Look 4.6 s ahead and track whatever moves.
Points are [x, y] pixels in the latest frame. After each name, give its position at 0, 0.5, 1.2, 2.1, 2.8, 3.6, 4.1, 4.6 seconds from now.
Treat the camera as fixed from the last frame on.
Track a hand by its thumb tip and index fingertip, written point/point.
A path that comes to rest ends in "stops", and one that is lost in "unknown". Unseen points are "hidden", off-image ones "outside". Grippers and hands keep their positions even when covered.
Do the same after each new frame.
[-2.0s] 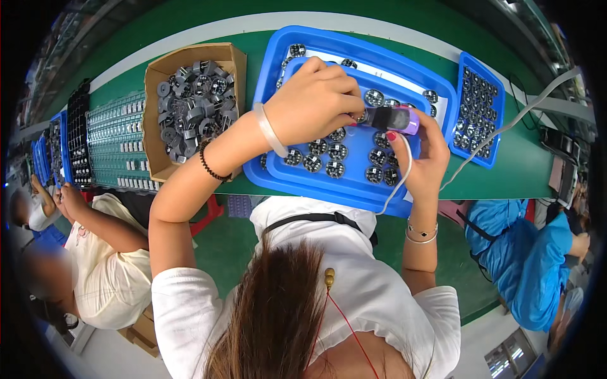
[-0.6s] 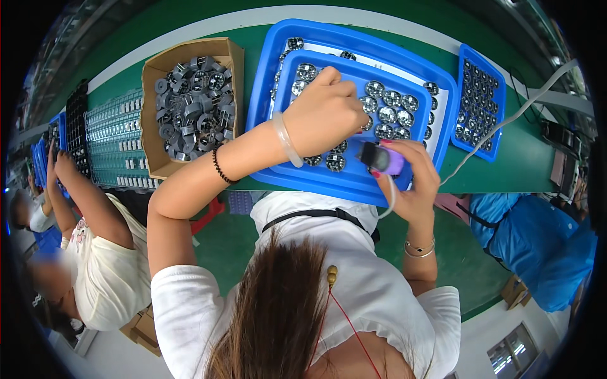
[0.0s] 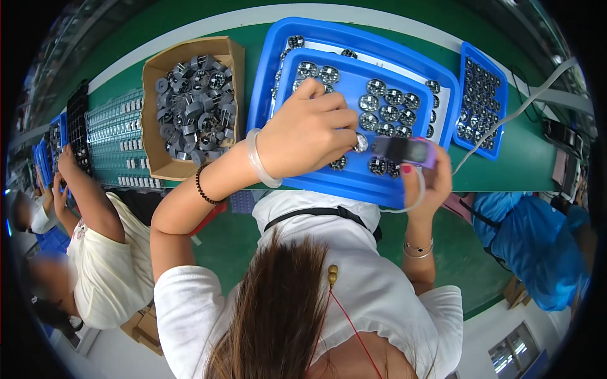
purple and black corded tester: [406, 151] [366, 173] [380, 88] [387, 89] [374, 108] [379, 132] [366, 123] [354, 154]
round gray plug with circuit board: hidden hidden hidden hidden hidden hidden [334, 122] [348, 123]
left hand: [343, 150]/[342, 143] [343, 149]/[351, 134] [344, 173]/[359, 166] [338, 93]/[341, 85] [345, 93]/[349, 83] [345, 114]/[347, 110] [319, 128]/[323, 119] [335, 129]/[338, 125]
right hand: [400, 164]/[418, 140] [362, 184]/[371, 158] [375, 105]/[391, 77] [380, 106]/[396, 79] [365, 126]/[382, 97] [372, 148]/[389, 121] [361, 139]/[375, 112] [348, 168]/[363, 144]

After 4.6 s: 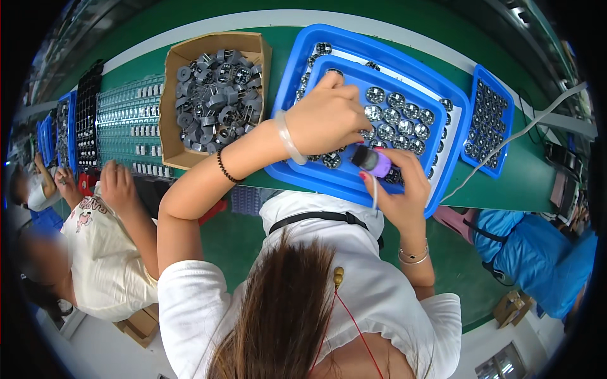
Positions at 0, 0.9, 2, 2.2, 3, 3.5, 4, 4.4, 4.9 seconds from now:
purple and black corded tester: [372, 162] [370, 180] [376, 93] [364, 79] [360, 105] [373, 101] [382, 106] [373, 130] [353, 134]
round gray plug with circuit board: hidden [332, 77] [332, 77] [339, 82] [358, 85] stops
round gray plug with circuit board: hidden hidden [326, 96] [326, 96] [337, 96] [343, 96] [351, 98] [353, 105] [354, 104]
left hand: [353, 137]/[357, 133] [345, 154]/[350, 147] [324, 158]/[338, 149] [308, 111]/[313, 100] [343, 86]/[353, 79] [331, 103]/[334, 98] [339, 102]/[343, 96] [344, 110]/[345, 107] [312, 112]/[323, 101]
right hand: [364, 174]/[381, 153] [365, 193]/[380, 168] [370, 113]/[385, 86] [358, 98]/[372, 72] [359, 123]/[372, 96] [367, 119]/[382, 96] [375, 123]/[393, 103] [365, 146]/[384, 129] [344, 148]/[360, 131]

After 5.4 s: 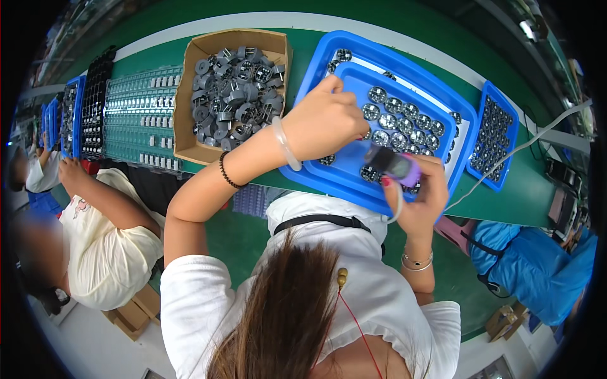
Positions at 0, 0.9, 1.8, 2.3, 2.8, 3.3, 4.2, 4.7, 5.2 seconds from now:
purple and black corded tester: [394, 165] [378, 154] [392, 167] [393, 169] [417, 161] [403, 164] [364, 173] [455, 191] [442, 177]
round gray plug with circuit board: hidden hidden [364, 157] [361, 153] [359, 143] [373, 153] [361, 150] hidden hidden
left hand: [351, 137]/[354, 132] [340, 156]/[346, 150] [353, 170]/[366, 150] [352, 165]/[368, 141] [356, 159]/[364, 125] [359, 165]/[371, 149] [326, 173]/[331, 164] [341, 176]/[353, 161] [336, 118]/[331, 78]
right hand: [390, 172]/[410, 156] [378, 170]/[390, 144] [386, 181]/[402, 154] [385, 183]/[403, 157] [412, 175]/[430, 152] [397, 177]/[417, 152] [363, 188]/[374, 163] [472, 196]/[462, 172] [428, 177]/[439, 164]

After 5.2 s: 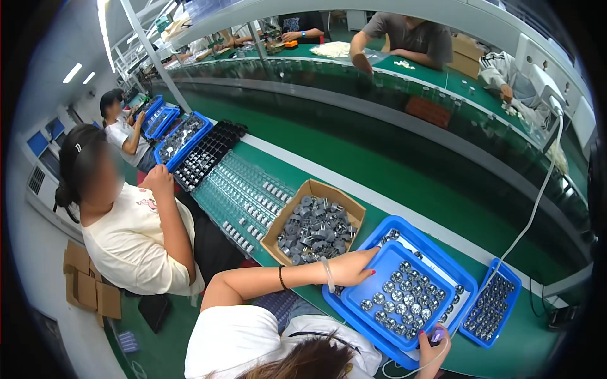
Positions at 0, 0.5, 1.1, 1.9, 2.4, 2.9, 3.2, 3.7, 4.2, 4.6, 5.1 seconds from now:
purple and black corded tester: [436, 335] [454, 323] [471, 340] [459, 349] [463, 351] [444, 345] [439, 327] [445, 331] [449, 330] [435, 311] [427, 303]
small blue tray of round plugs: [398, 294] [411, 280] [431, 222] [414, 166] stops
small blue tray of round plugs: [490, 304] [490, 304] [490, 306] [477, 308] [477, 302] [416, 300] [393, 301] [393, 300] [389, 297] stops
left hand: [373, 273]/[380, 247] [382, 260]/[387, 237] [397, 197]/[397, 180] [392, 152]/[388, 145] [449, 216]/[454, 208] [408, 253]/[423, 237] [365, 264]/[387, 241] [371, 261]/[395, 243] [380, 256]/[394, 249] [391, 271]/[396, 268] [396, 274]/[398, 274]
right hand: [424, 334]/[437, 325] [440, 323]/[451, 311] [475, 329]/[491, 327] [465, 334]/[473, 343] [466, 340]/[478, 341] [435, 338]/[457, 318] [422, 330]/[443, 305] [430, 330]/[446, 311] [437, 324]/[448, 312] [434, 310]/[436, 300] [432, 307]/[428, 295]

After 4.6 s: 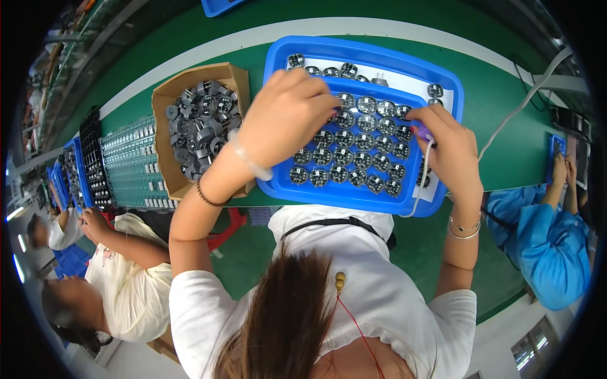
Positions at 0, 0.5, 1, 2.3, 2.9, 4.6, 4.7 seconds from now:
purple and black corded tester: [423, 133] [406, 126] [401, 121] [421, 145] [460, 144] [471, 139] [461, 148]
left hand: [325, 111]/[330, 104] [337, 109]/[341, 107] [337, 110]/[337, 105] [383, 166]/[397, 141] [398, 142]/[402, 131] [400, 124]/[402, 117] [400, 127]/[400, 119]
right hand: [420, 132]/[416, 118] [415, 128]/[401, 115] [404, 125]/[395, 111] [415, 149]/[414, 133] [442, 140]/[464, 121] [453, 144]/[475, 124] [442, 155]/[464, 131]

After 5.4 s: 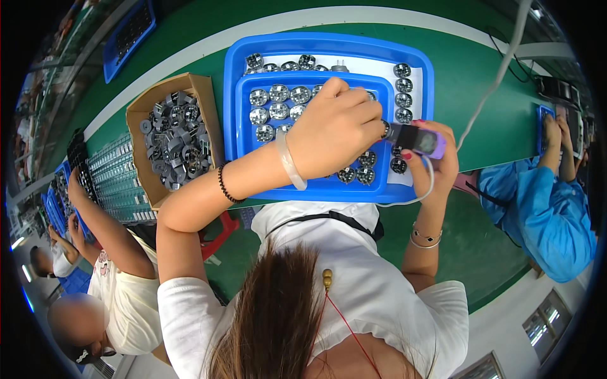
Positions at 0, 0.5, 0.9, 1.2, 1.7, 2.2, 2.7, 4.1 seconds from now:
purple and black corded tester: [417, 140] [414, 145] [439, 137] [412, 161] [405, 171] [435, 161] [408, 188] [413, 134]
round gray plug with circuit board: [385, 130] [389, 135] [377, 122] [374, 119] [368, 115] stops
round gray plug with circuit board: hidden hidden hidden hidden [382, 156] [375, 144] [368, 133] [368, 133]
left hand: [369, 141]/[374, 134] [375, 144]/[379, 137] [364, 130]/[368, 124] [368, 137]/[367, 128] [365, 170]/[371, 163] [368, 151]/[367, 145] [357, 189]/[365, 179] [354, 173]/[366, 156]
right hand: [400, 151]/[420, 124] [396, 155]/[413, 127] [412, 148]/[433, 124] [394, 173]/[410, 144] [390, 179]/[403, 153] [416, 170]/[436, 145] [393, 196]/[407, 169] [396, 135]/[409, 118]

